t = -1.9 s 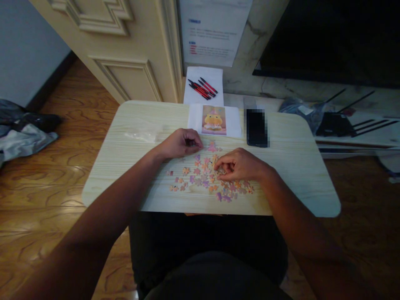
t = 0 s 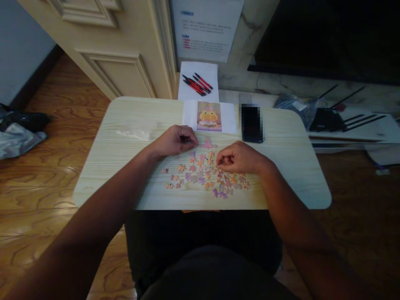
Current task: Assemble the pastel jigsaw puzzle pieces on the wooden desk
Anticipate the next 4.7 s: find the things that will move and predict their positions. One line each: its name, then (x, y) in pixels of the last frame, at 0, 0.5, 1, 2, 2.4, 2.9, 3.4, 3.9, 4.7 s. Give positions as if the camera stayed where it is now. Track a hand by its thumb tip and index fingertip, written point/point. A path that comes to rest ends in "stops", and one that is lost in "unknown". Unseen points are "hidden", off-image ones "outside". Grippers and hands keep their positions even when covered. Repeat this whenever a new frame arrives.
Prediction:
left hand: (196, 147)/(196, 147) (196, 147)/(196, 147) (196, 150)/(197, 147) (194, 150)/(196, 150) (194, 150)/(196, 150) (194, 150)/(196, 150) (195, 150)/(196, 151) (186, 159)/(191, 158) (193, 165)/(196, 168)
right hand: (222, 168)/(220, 168) (217, 168)/(216, 167) (214, 172)/(209, 171) (212, 161)/(204, 158) (210, 162)/(202, 159) (204, 167)/(196, 164) (209, 161)/(206, 164) (217, 155)/(217, 162) (219, 154)/(217, 159)

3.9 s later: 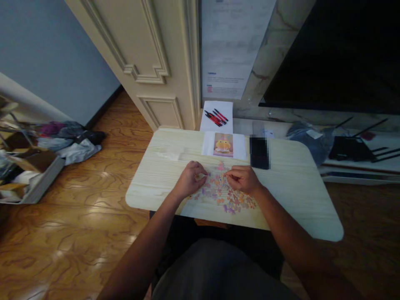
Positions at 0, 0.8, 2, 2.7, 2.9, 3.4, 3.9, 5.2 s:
left hand: (203, 177)/(207, 177) (208, 183)/(210, 185) (198, 193)/(201, 193) (202, 193)/(204, 193) (203, 193)/(205, 193) (205, 191)/(208, 189) (216, 189)/(216, 184) (206, 185)/(207, 182)
right hand: (227, 176)/(228, 182) (230, 176)/(228, 179) (229, 189)/(225, 187) (227, 186)/(225, 186) (227, 187)/(225, 186) (228, 187)/(228, 188) (225, 187)/(223, 181) (246, 187)/(242, 185)

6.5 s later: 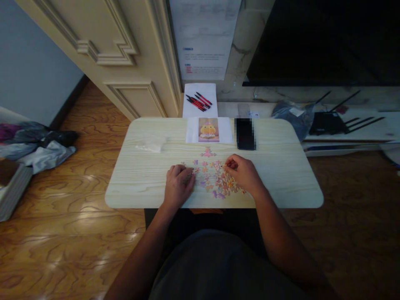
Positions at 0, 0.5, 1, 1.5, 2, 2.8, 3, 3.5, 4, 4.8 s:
yellow puzzle piece with black dot: (224, 165) (222, 164) (211, 158) (208, 160) (208, 163) stops
pale pink puzzle piece: (195, 171) (196, 171) (196, 169) (197, 156) (198, 158) (199, 159) (200, 159) (200, 159) (189, 150) (198, 162)
left hand: (193, 174)/(194, 171) (193, 174)/(194, 171) (194, 171)/(195, 168) (198, 157)/(198, 155) (198, 160)/(197, 158) (199, 161)/(200, 160) (200, 161)/(200, 160) (200, 161)/(200, 159) (188, 151)/(188, 149) (196, 164)/(199, 161)
right hand: (224, 168)/(226, 167) (225, 165)/(224, 164) (214, 159)/(215, 159) (211, 161)/(212, 160) (212, 163)/(212, 164) (213, 161)/(214, 162) stops

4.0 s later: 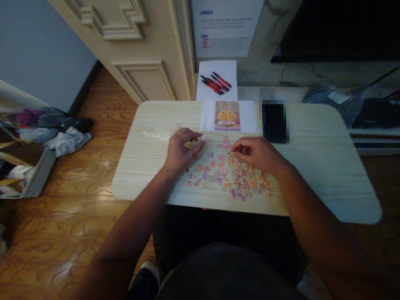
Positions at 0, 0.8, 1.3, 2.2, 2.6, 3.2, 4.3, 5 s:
orange puzzle piece with black dot: (188, 183) (188, 183) (188, 183) (190, 181) (196, 173) (203, 166) (221, 154) (223, 150)
pale pink puzzle piece: (203, 138) (213, 153) (212, 151) (195, 157) (195, 157) hidden hidden hidden
left hand: (203, 140)/(203, 137) (212, 156)/(214, 153) (212, 155)/(212, 152) (188, 182)/(189, 186) (192, 175)/(192, 175) (200, 169)/(201, 169) (222, 157)/(225, 152) (221, 150)/(221, 146)
right hand: (234, 154)/(233, 154) (235, 152)/(235, 153) (237, 149)/(236, 151) (234, 152)/(233, 152) (235, 152)/(233, 152) (235, 152)/(233, 151) (225, 159)/(224, 157) (231, 145)/(231, 149)

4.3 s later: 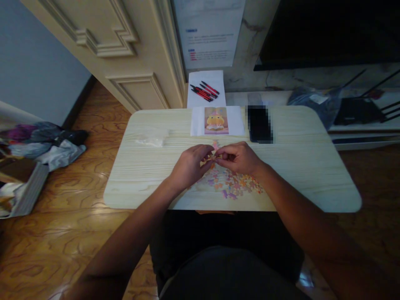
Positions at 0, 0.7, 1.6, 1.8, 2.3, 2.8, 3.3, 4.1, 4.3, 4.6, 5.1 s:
left hand: (212, 159)/(215, 155) (211, 153)/(211, 149) (209, 152)/(209, 152) (211, 152)/(210, 152) (210, 151)/(211, 152) (206, 156)/(210, 157) (205, 157)/(209, 160) (201, 156)/(204, 157) (201, 158)/(203, 159) stops
right hand: (215, 161)/(215, 159) (220, 147)/(220, 152) (221, 152)/(218, 153) (217, 156)/(216, 155) (218, 155)/(218, 156) (221, 155)/(221, 157) (222, 161)/(222, 163) (224, 156)/(224, 157) (225, 156)/(225, 157) (214, 161)/(210, 161) (211, 164)/(210, 163)

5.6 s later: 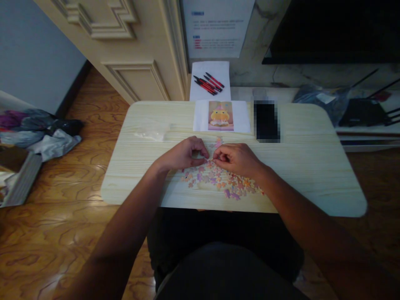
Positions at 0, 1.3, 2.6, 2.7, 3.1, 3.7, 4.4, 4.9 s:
orange puzzle piece with black dot: (209, 160) (213, 153) stops
left hand: (206, 162)/(208, 160) (214, 153)/(213, 155) (207, 152)/(207, 156) (207, 152)/(207, 156) (206, 152)/(205, 157) stops
right hand: (216, 161)/(216, 161) (224, 146)/(225, 150) (230, 159)/(226, 157) (230, 159)/(227, 156) (228, 159)/(226, 155) (227, 158)/(226, 155) (228, 157)/(227, 155) (227, 156)/(224, 153)

